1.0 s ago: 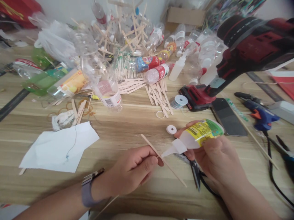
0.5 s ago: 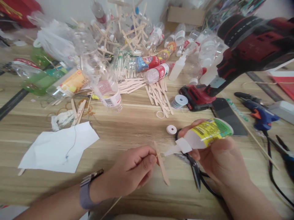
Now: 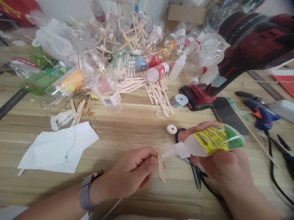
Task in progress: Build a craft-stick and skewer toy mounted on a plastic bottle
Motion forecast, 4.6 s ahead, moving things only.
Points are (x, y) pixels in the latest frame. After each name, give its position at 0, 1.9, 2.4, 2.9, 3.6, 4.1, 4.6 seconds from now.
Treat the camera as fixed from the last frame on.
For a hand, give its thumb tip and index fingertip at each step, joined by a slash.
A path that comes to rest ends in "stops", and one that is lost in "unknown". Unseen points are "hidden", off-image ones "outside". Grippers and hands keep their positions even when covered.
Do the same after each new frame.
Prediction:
glue bottle with yellow label: (209, 141) (228, 186) (228, 188) (229, 190) (229, 187) (230, 183) (231, 178)
craft stick on a skewer: (160, 164) (163, 162) (163, 162) (163, 163) (163, 161) (160, 160) (159, 156)
right hand: (231, 161)/(197, 129) outside/(216, 166) unknown

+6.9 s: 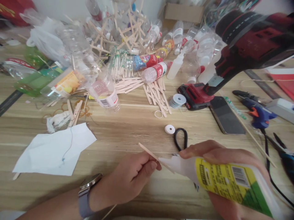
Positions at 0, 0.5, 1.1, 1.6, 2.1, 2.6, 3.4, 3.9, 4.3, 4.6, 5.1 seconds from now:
glue bottle with yellow label: (220, 179) (219, 179) (220, 178) (221, 175) (222, 174) (217, 172) (221, 173) (224, 174) (222, 175) (219, 176) (220, 177)
right hand: outside/(214, 158) outside/(211, 157) outside/(213, 155) outside/(214, 155) outside/(212, 152) (230, 215)/(205, 151) unknown

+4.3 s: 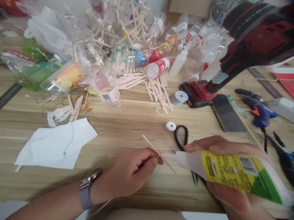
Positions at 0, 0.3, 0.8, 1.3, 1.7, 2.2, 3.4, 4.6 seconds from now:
glue bottle with yellow label: (226, 170) (223, 171) (224, 172) (223, 172) (224, 173) (222, 173) (230, 171) (220, 174)
right hand: outside/(217, 152) outside/(212, 151) outside/(210, 152) outside/(211, 153) outside/(210, 154) (232, 219)/(206, 152) outside/(216, 149) outside/(208, 154)

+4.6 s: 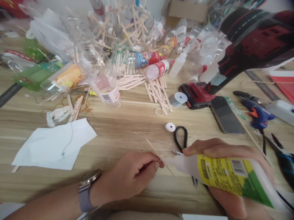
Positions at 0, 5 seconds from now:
glue bottle with yellow label: (220, 173) (226, 176)
right hand: outside/(208, 153) outside/(201, 156)

